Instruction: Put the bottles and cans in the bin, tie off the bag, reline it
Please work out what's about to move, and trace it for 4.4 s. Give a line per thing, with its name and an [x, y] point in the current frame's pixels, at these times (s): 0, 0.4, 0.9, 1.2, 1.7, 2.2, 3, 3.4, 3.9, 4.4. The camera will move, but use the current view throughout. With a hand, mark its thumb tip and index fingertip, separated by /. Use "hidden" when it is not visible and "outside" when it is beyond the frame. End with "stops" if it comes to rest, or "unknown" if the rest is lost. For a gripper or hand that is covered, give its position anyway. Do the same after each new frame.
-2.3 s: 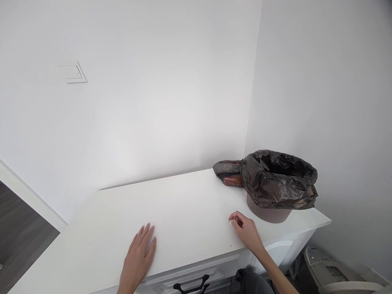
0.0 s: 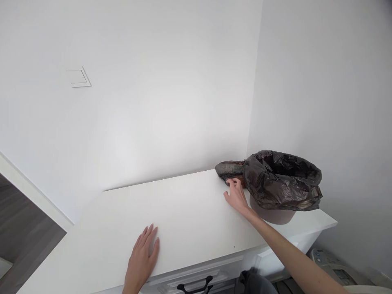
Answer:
loose black plastic bag: [230, 171] [226, 172] [215, 189] [203, 204] [197, 209] [196, 216] [197, 227] [200, 231] [200, 223] [200, 228]
left hand: [158, 242]/[158, 228] [156, 243]/[157, 230] [155, 243]/[156, 230] [155, 244]/[156, 231] [186, 231]/[192, 220] [172, 227]/[170, 228] [191, 266]/[201, 248] [169, 247]/[176, 246] [159, 241]/[168, 225] [165, 239]/[174, 223]
right hand: [227, 192]/[226, 182] [230, 179]/[233, 164] [214, 190]/[215, 177] [226, 208]/[222, 202] [210, 232]/[202, 224] [223, 234]/[222, 232] [230, 266]/[219, 251] [238, 264]/[238, 250] [208, 238]/[202, 236] [199, 235]/[198, 211]

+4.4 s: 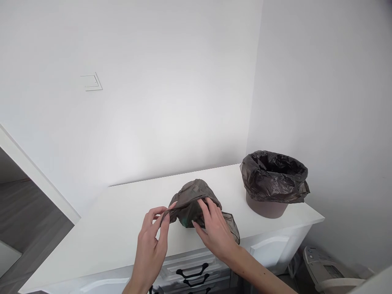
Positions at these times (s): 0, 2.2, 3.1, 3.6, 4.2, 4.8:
loose black plastic bag: [196, 206] [198, 230] [196, 235] [197, 236] [185, 235] [185, 235]
orange soda can: hidden [209, 226] [207, 225] [207, 225] [192, 237] [93, 260]
left hand: [168, 218]/[176, 207] [182, 225]/[183, 225] [122, 191]/[118, 196] [127, 190]/[119, 198] [139, 229]/[140, 224] [104, 261]/[99, 244]
right hand: [196, 220]/[196, 200] [221, 228]/[207, 224] [219, 232]/[201, 222] [218, 231]/[200, 221] [190, 245]/[187, 222] [203, 263]/[194, 251]

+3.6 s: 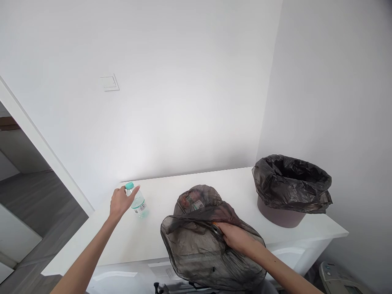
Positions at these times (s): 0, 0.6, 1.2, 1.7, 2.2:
loose black plastic bag: [207, 237] [199, 235] stops
orange soda can: [216, 227] [204, 237] [109, 250] [120, 223] [124, 219]
left hand: [140, 186]/[131, 193] [153, 225]/[153, 220] [119, 252]/[114, 235] [133, 222]/[118, 224] [128, 224]/[106, 223]
right hand: [228, 235]/[209, 222] [203, 246]/[199, 222] [214, 265]/[205, 252] [205, 220]/[191, 207] [202, 219]/[192, 208]

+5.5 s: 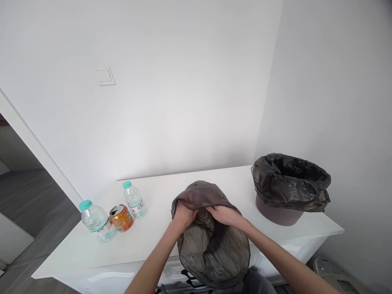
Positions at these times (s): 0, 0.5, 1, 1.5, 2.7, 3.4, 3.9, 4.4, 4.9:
loose black plastic bag: [209, 234] [220, 240] [215, 239] hidden [241, 246] [212, 232] [199, 233] [199, 224] [202, 218]
red-orange soda can with green lettering: hidden [205, 225] [138, 231] [131, 221] stops
left hand: [197, 208]/[198, 199] [204, 239]/[204, 218] [150, 228]/[140, 223] [147, 236]/[128, 234] [202, 205]/[200, 207] [169, 199]/[156, 194] [174, 215]/[174, 206] [179, 220]/[176, 212] [174, 247]/[175, 225]

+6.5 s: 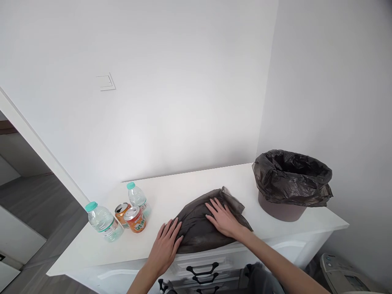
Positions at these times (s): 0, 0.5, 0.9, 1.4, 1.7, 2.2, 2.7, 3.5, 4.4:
loose black plastic bag: [208, 222] [206, 227] [202, 226] [201, 225] [203, 224] [215, 230] [219, 225] [218, 222] [213, 224]
left hand: [181, 239]/[185, 222] [164, 254]/[178, 243] [152, 244]/[171, 233] [157, 250]/[164, 240] [157, 247]/[167, 240] [192, 241]/[195, 222] [212, 267]/[215, 227] [200, 213]/[202, 206] [179, 220]/[182, 211]
right hand: [207, 216]/[206, 204] [213, 247]/[206, 219] [225, 249]/[208, 231] [247, 228]/[230, 221] [221, 258]/[211, 220] [209, 218]/[203, 218] [219, 259]/[210, 226] [209, 229]/[205, 214] [217, 224]/[219, 217]

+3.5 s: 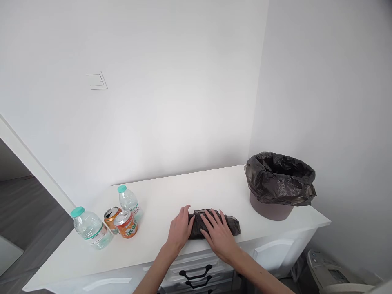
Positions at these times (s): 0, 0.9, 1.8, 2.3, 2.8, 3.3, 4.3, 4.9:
loose black plastic bag: [211, 225] [207, 227] [223, 193] [224, 194] [235, 183] [238, 181] stops
left hand: [193, 216]/[195, 209] [173, 224]/[175, 215] [174, 225]/[175, 219] [176, 227]/[177, 219] [177, 227]/[177, 218] [177, 227]/[177, 218] [168, 233]/[170, 218] [168, 233]/[170, 218]
right hand: [203, 232]/[199, 217] [211, 227]/[212, 220] [223, 199]/[231, 193] [215, 203]/[221, 192] [218, 197]/[226, 187] [223, 194]/[233, 187] [222, 214]/[225, 203] [257, 222]/[254, 220]

